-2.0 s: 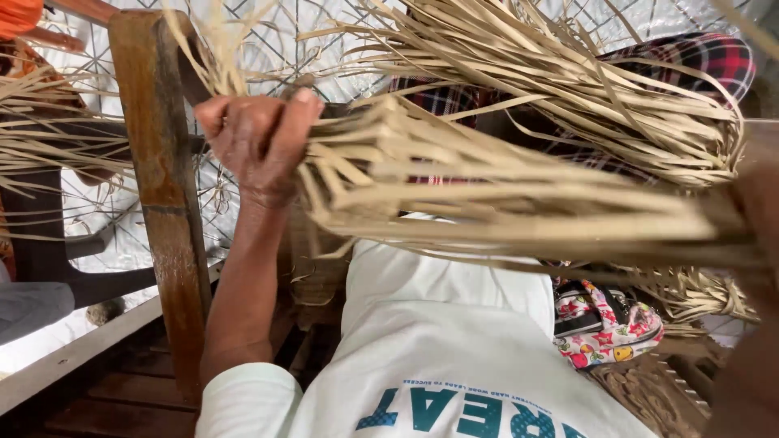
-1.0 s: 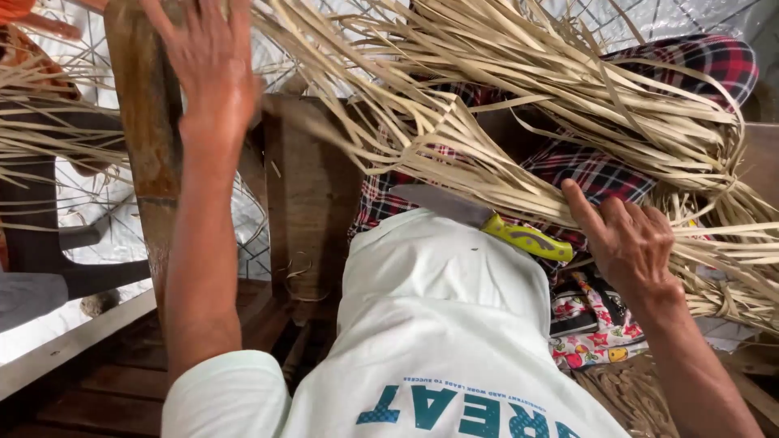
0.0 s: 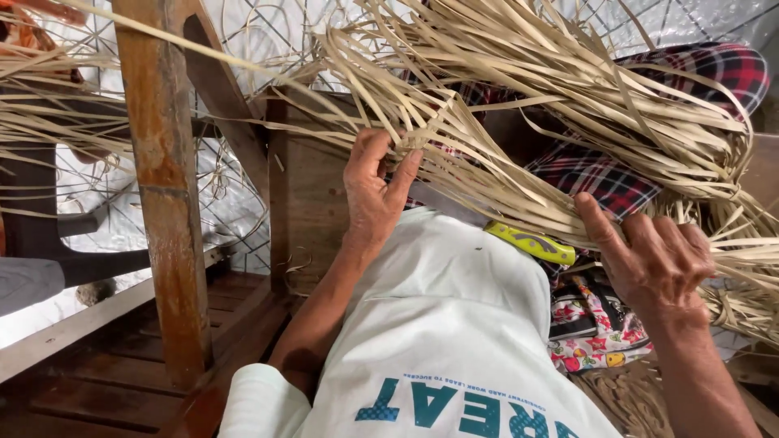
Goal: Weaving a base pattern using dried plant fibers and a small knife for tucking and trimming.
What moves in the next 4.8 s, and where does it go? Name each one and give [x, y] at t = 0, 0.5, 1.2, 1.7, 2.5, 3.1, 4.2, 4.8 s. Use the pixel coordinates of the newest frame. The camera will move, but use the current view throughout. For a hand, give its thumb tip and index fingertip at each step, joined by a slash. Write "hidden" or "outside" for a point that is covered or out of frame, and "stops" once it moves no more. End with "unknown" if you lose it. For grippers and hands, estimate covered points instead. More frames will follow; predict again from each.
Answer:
partly woven fiber piece: [426, 128] [418, 134] [415, 136] [418, 144] [418, 143] [414, 125] stops
left hand: [416, 152]/[407, 138] [394, 153]/[396, 163] [403, 155]/[398, 170] [405, 154]/[394, 174] [399, 151]/[397, 166] [370, 128]/[387, 141] [391, 141]/[362, 131] [403, 140]/[350, 128]
right hand: [610, 203]/[589, 199] [679, 285]/[740, 206] [417, 138]/[412, 145] [440, 191]/[428, 192] [439, 183]/[446, 171] [470, 167]/[449, 124] [459, 157]/[438, 118] [454, 156]/[434, 121]

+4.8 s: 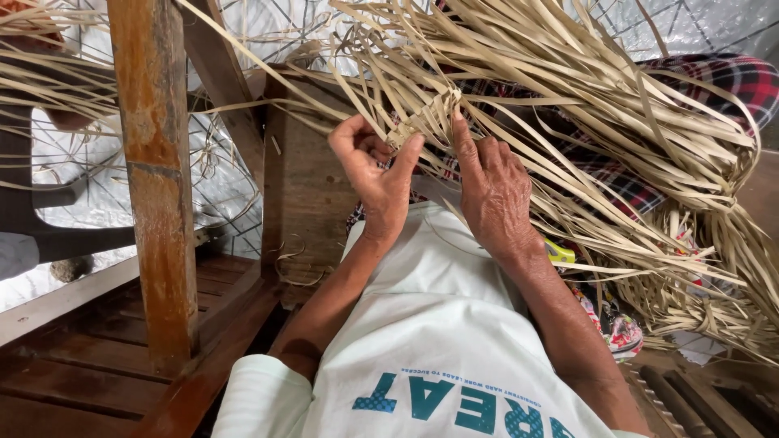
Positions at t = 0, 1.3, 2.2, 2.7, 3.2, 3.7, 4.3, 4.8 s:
partly woven fiber piece: [428, 119] [432, 119] [431, 120] [431, 120] [431, 116] [439, 97] [446, 92] [447, 89]
left hand: [422, 136]/[366, 119] [388, 135]/[389, 152] [388, 134]/[387, 154] [368, 138]/[385, 156] [378, 130]/[383, 147] [345, 132]/[363, 120] [482, 225]/[492, 178] [508, 196]/[508, 129]
right hand: [472, 156]/[456, 118] [433, 175]/[418, 138] [451, 184]/[453, 152] [448, 173]/[475, 134] [424, 192]/[483, 101] [471, 147]/[500, 72] [486, 130]/[491, 84] [469, 121]/[445, 117]

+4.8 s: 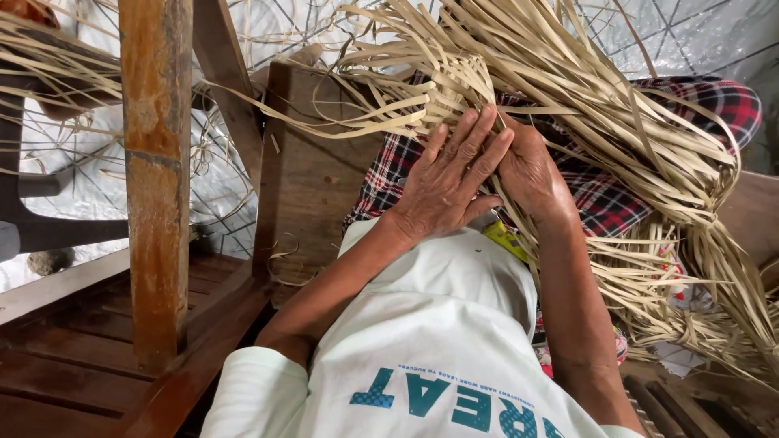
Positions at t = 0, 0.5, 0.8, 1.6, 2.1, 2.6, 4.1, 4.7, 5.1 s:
left hand: [509, 198]/[512, 133] [511, 197]/[512, 134] [510, 196]/[513, 132] [506, 193]/[513, 138] [498, 203]/[507, 144] [493, 220]/[512, 168] [436, 181]/[435, 141] [434, 170]/[428, 128] [442, 168]/[433, 124]
right hand: [477, 122]/[453, 118] [475, 128]/[460, 110] [476, 132]/[462, 114] [477, 146]/[470, 124] [479, 155]/[473, 133] [458, 155]/[455, 134] [459, 150]/[462, 141] [461, 152]/[464, 147] [465, 152]/[461, 138]

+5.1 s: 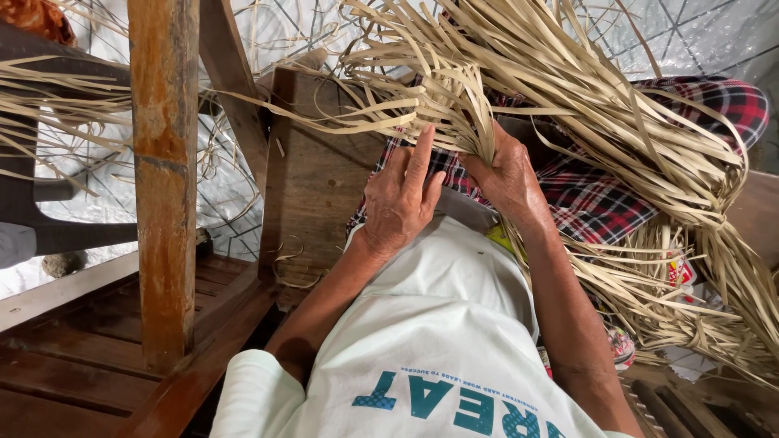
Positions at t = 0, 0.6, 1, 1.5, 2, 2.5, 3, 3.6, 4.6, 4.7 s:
partly woven fiber piece: [444, 100] [445, 99] [441, 101] [433, 109] [436, 108] [433, 108] [431, 109] [437, 113] [405, 155] [403, 164]
left hand: [441, 172]/[431, 128] [447, 162]/[432, 115] [446, 152]/[430, 98] [424, 157]/[423, 119] [425, 148]/[440, 107] [430, 147]/[451, 107] [438, 148]/[457, 103] [396, 163]/[404, 158] [326, 139]/[393, 123] [336, 146]/[392, 132]
right hand: [464, 155]/[460, 142] [463, 155]/[458, 135] [465, 163]/[467, 120] [465, 169]/[471, 117] [466, 167]/[473, 117] [465, 170]/[473, 116] [466, 170]/[471, 116] [461, 164]/[459, 150] [435, 213]/[446, 219] [432, 223]/[447, 235]

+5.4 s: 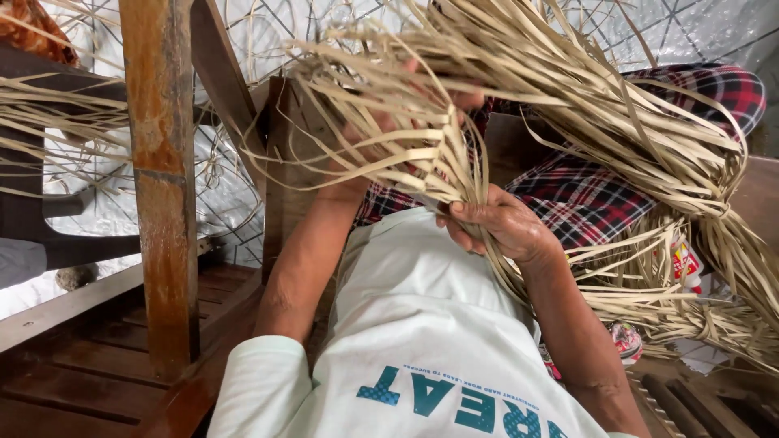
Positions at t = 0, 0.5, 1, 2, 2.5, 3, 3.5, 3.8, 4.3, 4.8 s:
partly woven fiber piece: [444, 148] [443, 119] [430, 122] [427, 140] [433, 157] [440, 150] [410, 206] [414, 191] [429, 159] [429, 162]
left hand: [391, 127]/[393, 114] [359, 143]/[357, 136] [416, 149]/[398, 120] [389, 162]/[389, 151] [397, 189]/[395, 175] [395, 207]/[396, 184] [340, 132]/[400, 143] [307, 122]/[349, 92] [278, 115]/[291, 126] [413, 166]/[410, 157]
right hand: [451, 207]/[449, 228] [452, 172]/[445, 190] [441, 174]/[446, 206] [676, 207]/[688, 198] [485, 233]/[511, 125] [495, 179]/[491, 136] [451, 190]/[431, 174] [456, 184]/[434, 158] [480, 163]/[474, 131] [462, 231]/[458, 152]

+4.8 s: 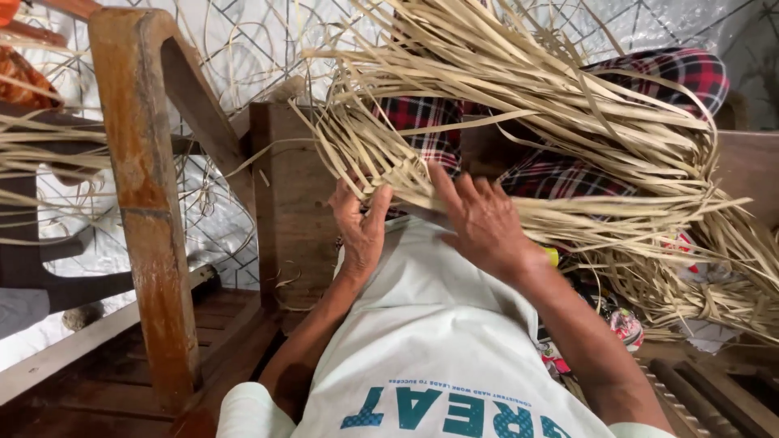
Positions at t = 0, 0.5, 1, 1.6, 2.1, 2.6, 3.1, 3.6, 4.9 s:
large tied bundle of dried fiber strips: [572, 97] [572, 97] [581, 69] [587, 66] [583, 69] [592, 63] [592, 69] [617, 59] [624, 90]
left hand: [387, 182]/[385, 173] [379, 195]/[373, 176] [400, 188]/[382, 150] [418, 118]/[431, 96] [422, 114]/[400, 91] [402, 88]/[376, 38] [335, 56]/[236, 32] [278, 60]/[260, 49] [573, 124]/outside
right hand: [445, 239]/[431, 163] [488, 80]/[451, 98] [532, 8]/[486, 19] [467, 140]/[473, 102] [531, 60]/[543, 14] [542, 47]/[566, 19] [529, 63]/[547, 39] [568, 34]/outside [546, 107]/outside

